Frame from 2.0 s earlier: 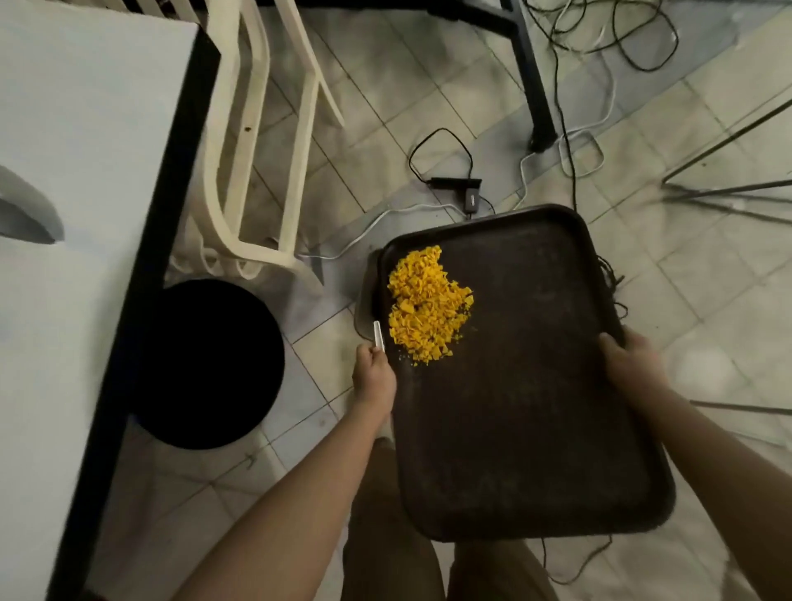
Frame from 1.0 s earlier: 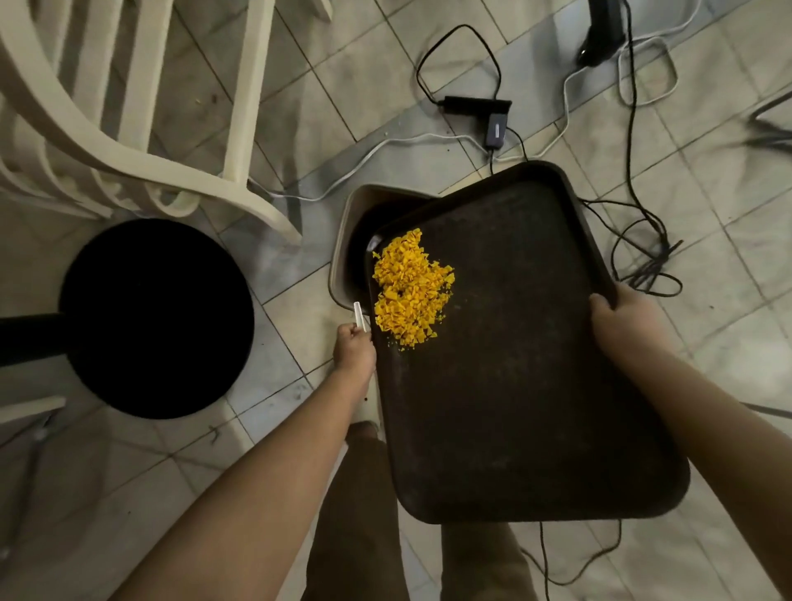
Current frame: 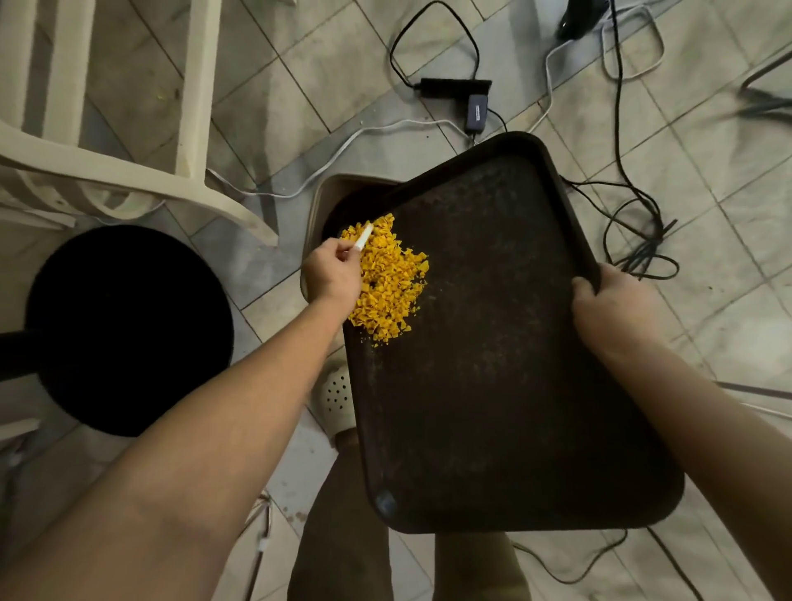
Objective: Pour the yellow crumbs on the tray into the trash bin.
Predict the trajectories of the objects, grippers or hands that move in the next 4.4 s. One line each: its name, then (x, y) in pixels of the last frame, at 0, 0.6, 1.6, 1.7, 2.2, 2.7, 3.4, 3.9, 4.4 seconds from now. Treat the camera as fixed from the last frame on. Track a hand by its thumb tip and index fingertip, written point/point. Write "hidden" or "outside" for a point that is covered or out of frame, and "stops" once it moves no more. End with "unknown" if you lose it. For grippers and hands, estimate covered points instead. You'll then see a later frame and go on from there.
small white plastic utensil: (363, 238) (390, 223) (369, 231) (357, 241) (359, 232) (353, 241) (368, 245) (352, 278) (393, 270)
left hand: (353, 247)/(354, 245) (373, 231)/(374, 231) (359, 242)/(356, 242) (346, 245)/(342, 245) (358, 238)/(358, 241) (350, 250)/(349, 253) (358, 255)/(357, 259) (342, 282)/(342, 285) (377, 276)/(378, 278)

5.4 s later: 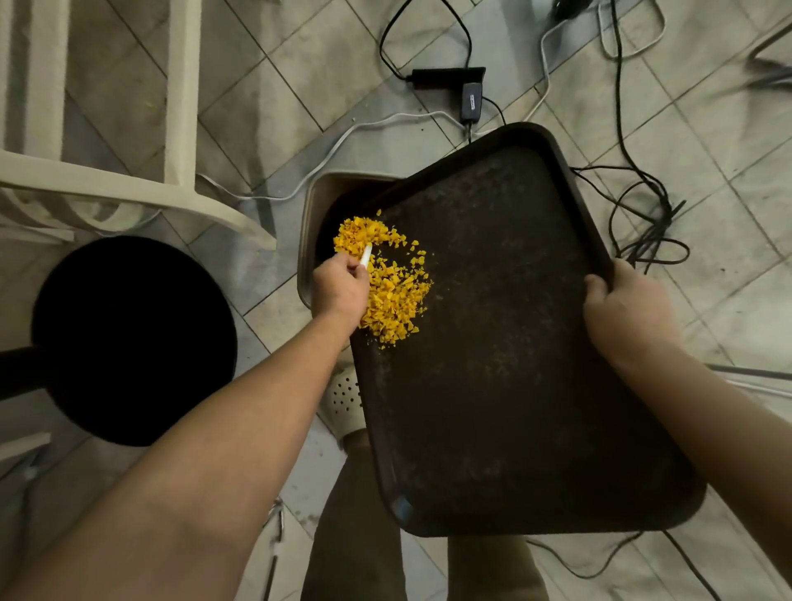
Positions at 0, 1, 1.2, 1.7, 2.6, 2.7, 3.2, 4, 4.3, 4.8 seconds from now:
small white plastic utensil: (366, 255) (354, 250) (365, 294) (374, 346) (345, 251) (367, 242) (369, 230) (351, 241) (361, 231) (352, 274)
left hand: (361, 259)/(364, 262) (345, 266)/(345, 267) (347, 302)/(349, 302) (356, 350)/(355, 352) (340, 253)/(337, 254) (353, 248)/(351, 247) (359, 235)/(357, 239) (347, 245)/(346, 249) (354, 237)/(354, 242) (340, 277)/(340, 277)

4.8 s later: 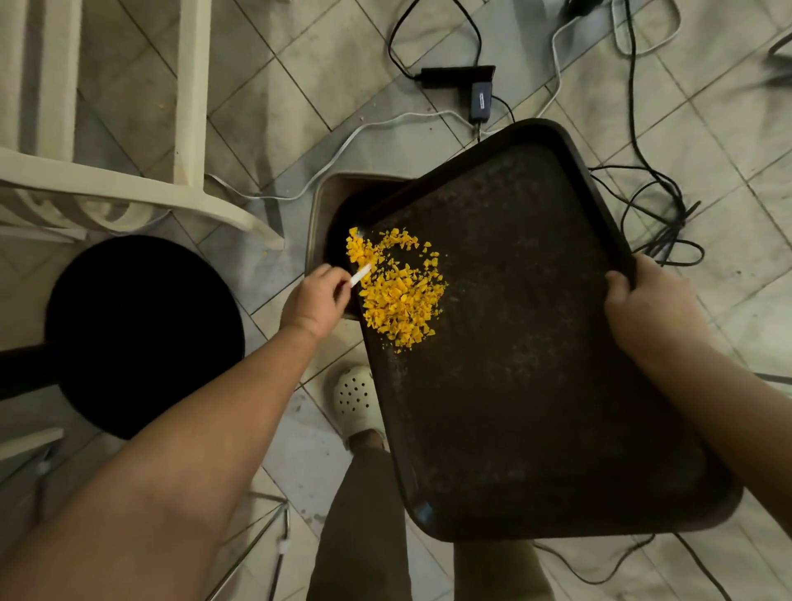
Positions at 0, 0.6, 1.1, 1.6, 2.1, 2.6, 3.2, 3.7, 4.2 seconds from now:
small white plastic utensil: (359, 275) (356, 318) (363, 264) (355, 243) (373, 245) (362, 245) (368, 233) (384, 223) (370, 274)
left hand: (347, 277)/(347, 277) (342, 318)/(340, 322) (344, 266)/(347, 264) (349, 252)/(350, 253) (363, 252)/(361, 253) (358, 247)/(358, 249) (364, 236)/(363, 238) (379, 230)/(378, 232) (352, 281)/(351, 280)
right hand: (610, 269)/(623, 260) (613, 271)/(625, 260) (610, 271)/(621, 260) (604, 272)/(615, 266) (605, 276)/(617, 272) (606, 273)/(620, 269) (604, 274)/(613, 273) stops

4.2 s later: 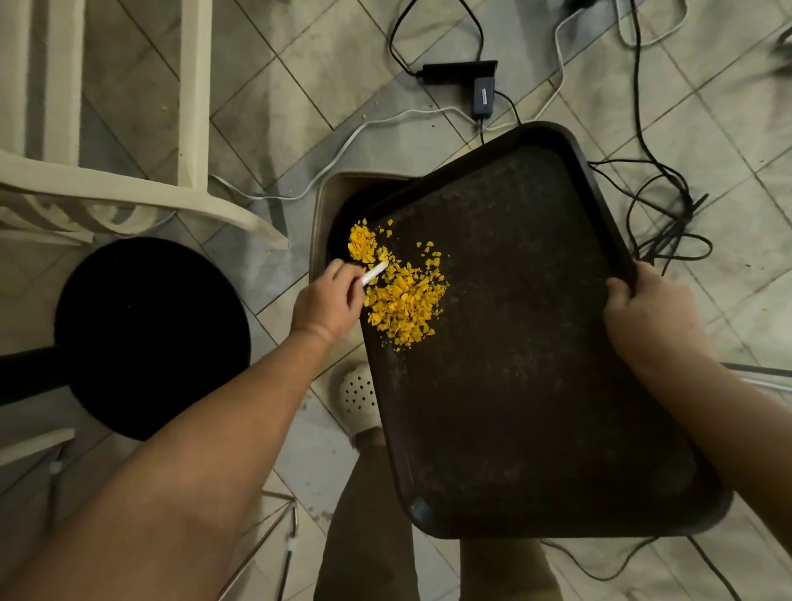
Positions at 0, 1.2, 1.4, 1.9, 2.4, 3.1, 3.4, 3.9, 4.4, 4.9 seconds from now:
small white plastic utensil: (374, 273) (363, 267) (370, 250) (392, 242) (390, 236) (366, 231) (356, 231) (377, 246) (392, 314) (447, 348)
left hand: (356, 280)/(355, 279) (349, 270)/(347, 267) (360, 261)/(359, 256) (384, 251)/(382, 250) (380, 247)/(379, 248) (360, 239)/(359, 239) (350, 233)/(349, 235) (354, 252)/(359, 248) (378, 315)/(374, 314) (434, 365)/(431, 363)

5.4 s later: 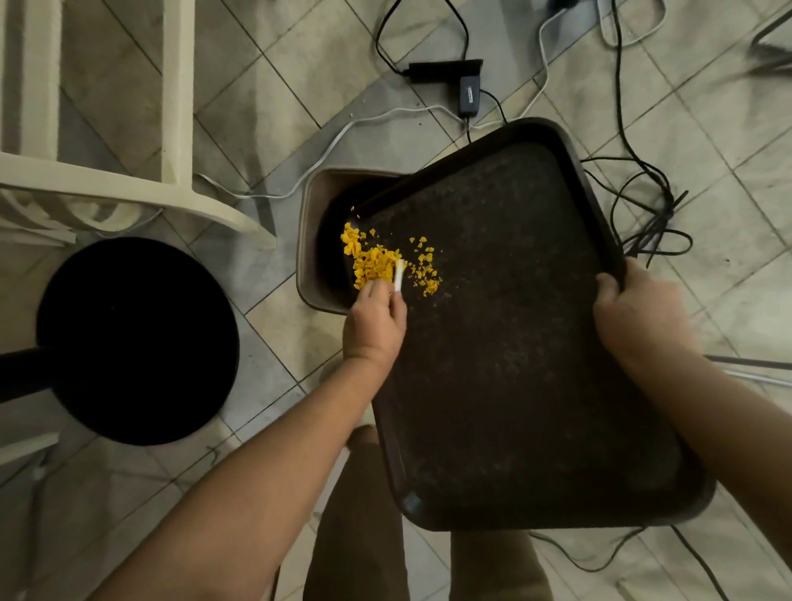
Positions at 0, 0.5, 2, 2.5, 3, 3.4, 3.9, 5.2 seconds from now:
small white plastic utensil: (398, 276) (394, 269) (364, 286) (360, 296) (362, 283) (361, 272) (372, 242) (375, 284)
pile of yellow crumbs: (382, 264) (372, 258) (372, 268) (375, 262) stops
left hand: (402, 292)/(399, 298) (390, 280)/(389, 287) (351, 282)/(354, 277) (352, 284)/(353, 282) (344, 277)/(344, 276) (343, 269)/(342, 269) (358, 242)/(356, 245) (364, 291)/(358, 294)

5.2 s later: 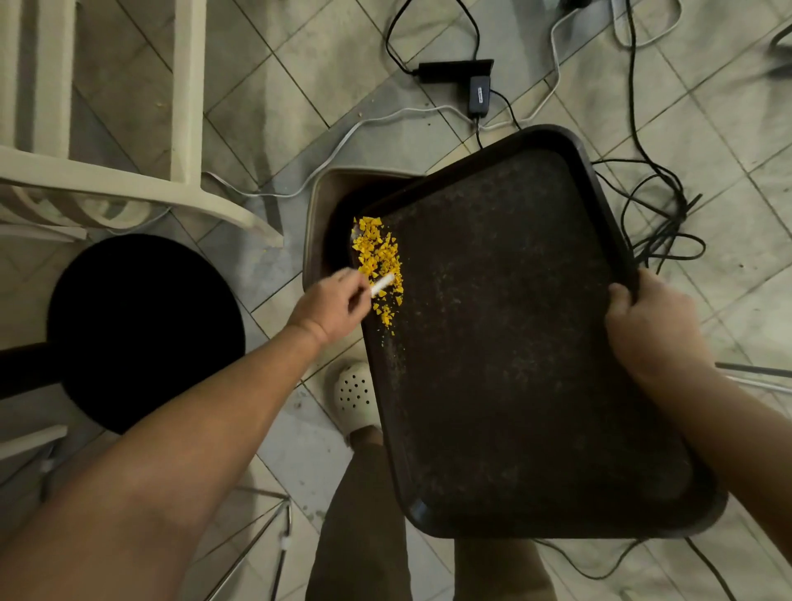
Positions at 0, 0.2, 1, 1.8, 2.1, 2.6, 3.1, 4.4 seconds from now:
small white plastic utensil: (381, 285) (369, 290) (392, 257) (370, 228) (353, 228) (367, 231) (360, 241) (354, 235)
pile of yellow crumbs: (379, 261) (379, 262) (380, 257) (382, 282) stops
left hand: (370, 292)/(364, 295) (358, 289)/(350, 294) (376, 259)/(371, 259) (366, 236)/(361, 240) (353, 237)/(347, 238) (361, 235)/(355, 240) (355, 248)/(348, 249) (351, 239)/(347, 241)
right hand: (612, 281)/(625, 267) (612, 282)/(621, 271) (606, 286)/(617, 276) (600, 284)/(607, 279) (600, 281)/(608, 272) (598, 279)/(607, 269) (600, 275)/(610, 268) (600, 283)/(611, 275)

